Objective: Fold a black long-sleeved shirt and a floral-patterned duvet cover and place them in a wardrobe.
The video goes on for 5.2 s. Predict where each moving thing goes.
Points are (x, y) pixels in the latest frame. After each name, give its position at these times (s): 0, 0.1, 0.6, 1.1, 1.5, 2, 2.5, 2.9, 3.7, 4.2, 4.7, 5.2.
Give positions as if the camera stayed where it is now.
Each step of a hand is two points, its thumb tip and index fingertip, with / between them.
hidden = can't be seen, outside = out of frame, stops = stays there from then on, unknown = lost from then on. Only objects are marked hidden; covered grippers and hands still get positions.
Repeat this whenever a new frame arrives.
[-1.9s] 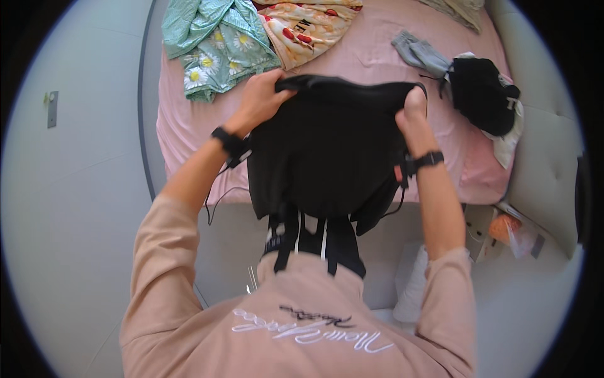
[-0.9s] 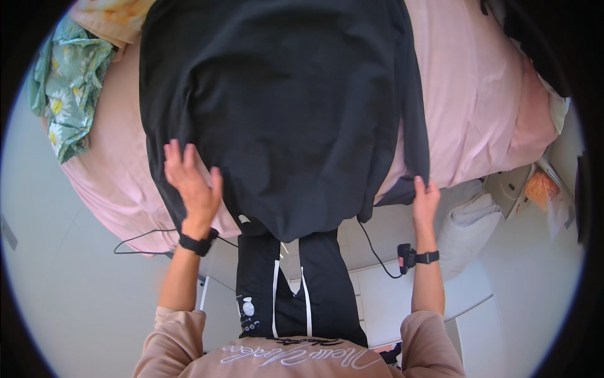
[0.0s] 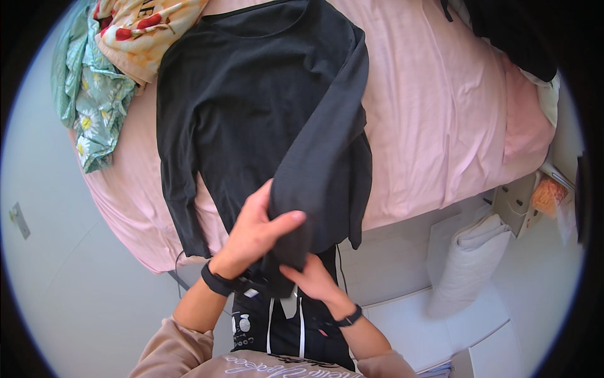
black long-sleeved shirt: (269, 128) (263, 127) (262, 131) (270, 126) (257, 119) (279, 147) (284, 164) (285, 178) (252, 104) (260, 98) (280, 160) (262, 153)
left hand: (305, 212)/(304, 188) (272, 213)/(269, 199) (255, 223)/(248, 215) (184, 238)/(182, 238) (314, 255)/(313, 233) (232, 237)/(223, 228) (247, 255)/(244, 248) (218, 277)/(219, 279) (149, 109)/(157, 102) (195, 146)/(196, 144) (224, 231)/(224, 230) (195, 116)/(186, 100)
right hand: (283, 268)/(284, 250) (275, 250)/(281, 239) (294, 226)/(302, 211) (258, 206)/(260, 197) (306, 232)/(308, 224) (352, 225)/(363, 210) (358, 241)/(363, 237) (394, 255)/(392, 256) (377, 43)/(372, 42) (364, 102)/(369, 90) (368, 205)/(370, 193) (329, 88)/(329, 60)

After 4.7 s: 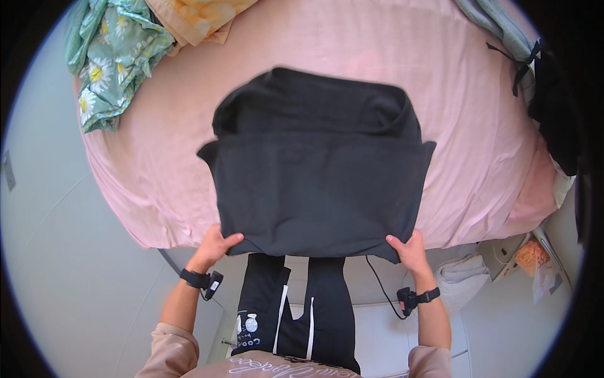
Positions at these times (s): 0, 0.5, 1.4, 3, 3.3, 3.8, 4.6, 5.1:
black long-sleeved shirt: (318, 170) (317, 171) (317, 192) (322, 185) (318, 191) (240, 188) (254, 182) (253, 194)
left hand: (243, 228)/(241, 226) (246, 103)/(241, 81) (220, 164)/(211, 163) (294, 216)/(291, 184) (328, 210)/(321, 169) (200, 211)/(232, 197) (263, 240)/(247, 227) (243, 238)/(242, 237)
right hand: (389, 236)/(393, 224) (402, 127)/(411, 100) (423, 165)/(429, 157) (405, 191)/(404, 176) (391, 223)/(398, 202) (233, 236)/(230, 206) (254, 205)/(238, 197) (230, 154)/(219, 145)

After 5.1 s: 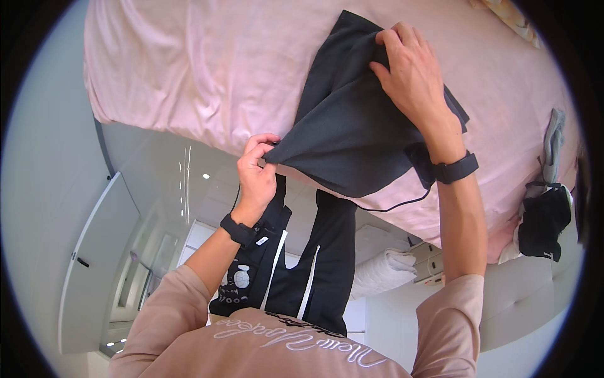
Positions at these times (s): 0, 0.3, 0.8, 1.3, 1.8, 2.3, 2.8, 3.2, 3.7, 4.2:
black long-sleeved shirt: (363, 113) (352, 112) (357, 106) (375, 112) (370, 109) (352, 112) (347, 126) (350, 156) (371, 135) (359, 125)
left hand: (277, 153)/(279, 152) (280, 167)/(284, 168) (290, 145)/(286, 149) (321, 131)/(312, 91) (317, 88)/(300, 52) (297, 133)/(291, 127) (297, 175)/(297, 156) (291, 180)/(298, 182) (351, 155)/(371, 121) (376, 79)/(355, 73)
right hand: (377, 52)/(380, 34) (383, 32)/(387, 25) (387, 38)/(394, 29) (416, 57)/(429, 37) (431, 102)/(466, 91) (361, 166)/(365, 150) (348, 201)/(351, 180) (373, 210)/(362, 200) (377, 155)/(404, 138) (407, 109)/(415, 106)

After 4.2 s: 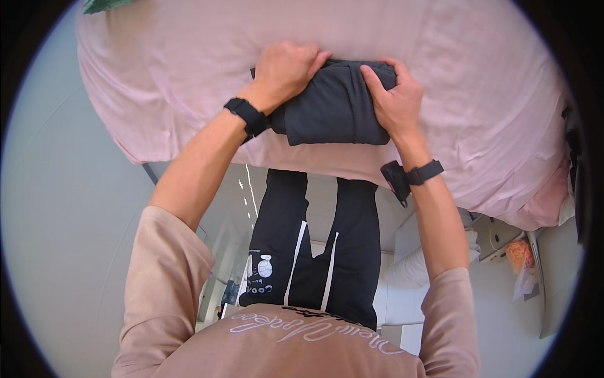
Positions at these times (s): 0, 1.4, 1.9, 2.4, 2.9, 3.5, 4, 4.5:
black long-sleeved shirt: (328, 102) (328, 97) (333, 106) (335, 99) (335, 101) (421, 275) (345, 293) (355, 309)
left hand: (327, 53)/(308, 57) (270, 92)/(273, 103) (284, 93)/(291, 94) (281, 83)/(280, 90) (341, 103)/(335, 58) (232, 158)/(228, 141) (313, 171)/(308, 162) (446, 240)/(442, 234)
right hand: (365, 67)/(380, 61) (373, 63)/(386, 64) (362, 126)/(395, 114) (383, 106)/(396, 109) (363, 99)/(386, 85) (421, 304)/(428, 289) (344, 301)/(334, 296) (346, 308)/(347, 312)

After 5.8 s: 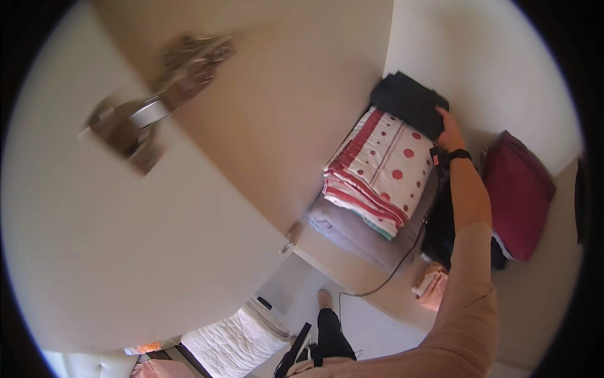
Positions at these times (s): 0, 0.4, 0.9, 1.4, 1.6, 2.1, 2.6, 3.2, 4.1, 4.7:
left hand: (231, 377)/(228, 376) (227, 377)/(227, 373) (237, 370)/(238, 369) outside outside outside outside outside outside unknown
right hand: (436, 103)/(429, 102) (424, 130)/(424, 115) (392, 133)/(396, 122) (281, 321)/(284, 322) outside (277, 367)/(279, 365) outside outside unknown

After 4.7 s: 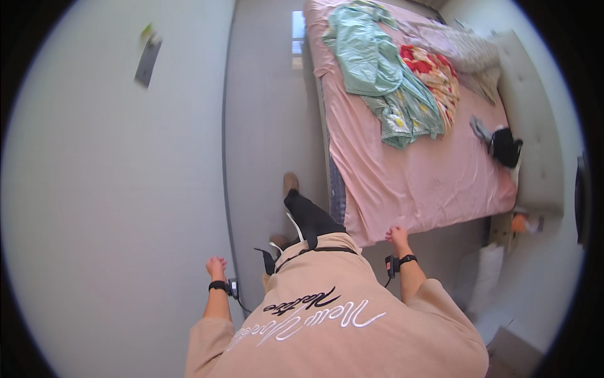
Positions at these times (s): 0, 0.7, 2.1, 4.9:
green floral duvet cover: (377, 74) (377, 74) (368, 57) outside
left hand: (215, 254)/(218, 254) (244, 98)/(246, 102) outside outside
right hand: (391, 225)/(389, 225) (389, 112)/(388, 112) (370, 88)/(371, 95) (418, 26)/(430, 31)

